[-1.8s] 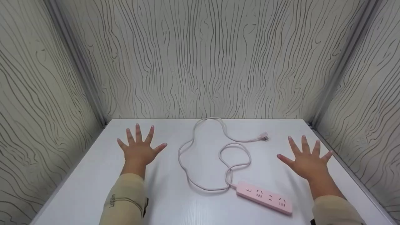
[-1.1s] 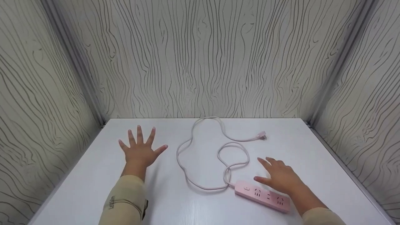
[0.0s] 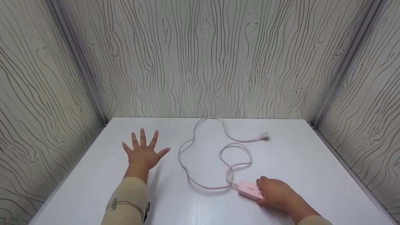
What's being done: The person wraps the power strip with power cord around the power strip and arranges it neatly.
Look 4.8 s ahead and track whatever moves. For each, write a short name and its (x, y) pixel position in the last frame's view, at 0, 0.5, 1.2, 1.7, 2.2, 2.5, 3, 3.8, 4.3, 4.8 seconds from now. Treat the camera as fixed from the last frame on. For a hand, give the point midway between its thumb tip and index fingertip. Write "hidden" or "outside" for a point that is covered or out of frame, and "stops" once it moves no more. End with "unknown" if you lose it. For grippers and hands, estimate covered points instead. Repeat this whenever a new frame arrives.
pink power strip with cord: (261, 194) (259, 178) (250, 169) (244, 169) (238, 168) (231, 168) (232, 159) (238, 160) stops
left hand: (168, 145) (177, 146) (212, 155) (210, 147) (209, 145) (209, 144) (227, 154) (231, 170) (234, 176) (236, 182)
right hand: (262, 199) (259, 184) (251, 176) (243, 174) (236, 174) (229, 174) (232, 165) (242, 165) (245, 162) (244, 162)

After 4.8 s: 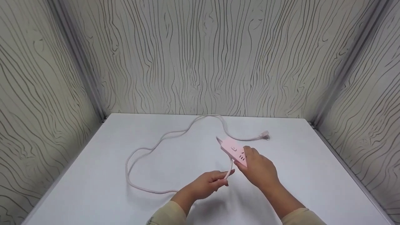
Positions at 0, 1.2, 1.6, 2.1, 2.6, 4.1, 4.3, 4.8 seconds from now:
pink power strip with cord: (241, 157) (242, 181) (242, 177) (239, 173) (237, 160) (240, 155) (242, 155) (245, 160)
left hand: (237, 181) (228, 178) (226, 175) (227, 166) (222, 167) (230, 182) (231, 184) (231, 177)
right hand: (245, 161) (244, 188) (239, 183) (236, 178) (237, 167) (245, 160) (247, 161) (250, 165)

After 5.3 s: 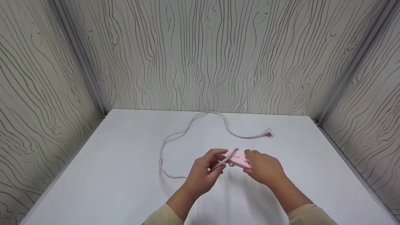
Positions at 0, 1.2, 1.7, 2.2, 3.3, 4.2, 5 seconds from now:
pink power strip with cord: (246, 161) (232, 184) (234, 176) (231, 163) (232, 157) (239, 156) (236, 162)
left hand: (232, 163) (224, 153) (222, 164) (220, 172) (229, 176) (224, 182) (220, 180)
right hand: (250, 168) (233, 189) (233, 179) (232, 168) (236, 163) (244, 162) (243, 168)

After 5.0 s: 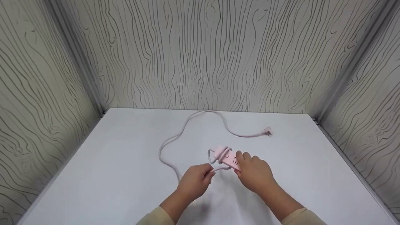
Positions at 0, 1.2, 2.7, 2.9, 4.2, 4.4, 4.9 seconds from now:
pink power strip with cord: (235, 161) (243, 158) (234, 186) (232, 185) (229, 164) (227, 163) (228, 159)
left hand: (219, 180) (221, 184) (222, 159) (222, 159) (225, 170) (227, 172) (229, 176)
right hand: (242, 167) (252, 166) (238, 190) (236, 190) (234, 170) (231, 165) (233, 163)

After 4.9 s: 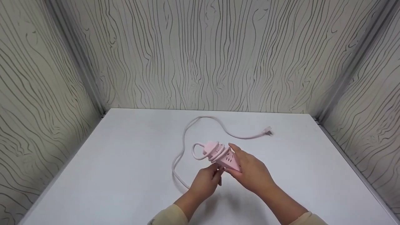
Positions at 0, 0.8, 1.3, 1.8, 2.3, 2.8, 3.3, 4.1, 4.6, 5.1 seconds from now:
pink power strip with cord: (228, 159) (232, 158) (237, 157) (238, 161) (238, 175) (239, 183) (235, 185) (230, 182) (227, 174) (227, 165)
left hand: (229, 176) (231, 183) (226, 187) (223, 186) (227, 183) (230, 182) (230, 177) (228, 173) (233, 182) (228, 182)
right hand: (233, 163) (241, 167) (246, 166) (248, 169) (248, 183) (248, 189) (243, 190) (235, 189) (232, 181) (231, 168)

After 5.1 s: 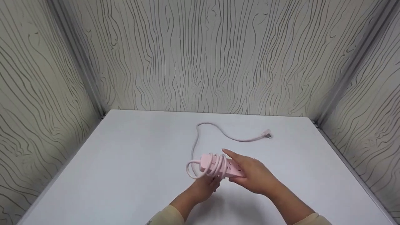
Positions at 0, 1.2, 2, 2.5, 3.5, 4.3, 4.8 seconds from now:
pink power strip with cord: (227, 167) (233, 160) (241, 160) (240, 169) (231, 194) (229, 178) (227, 170)
left hand: (228, 184) (227, 194) (224, 196) (225, 193) (227, 180) unknown
right hand: (231, 170) (242, 171) (251, 171) (250, 178) (241, 199) (232, 185) (232, 177)

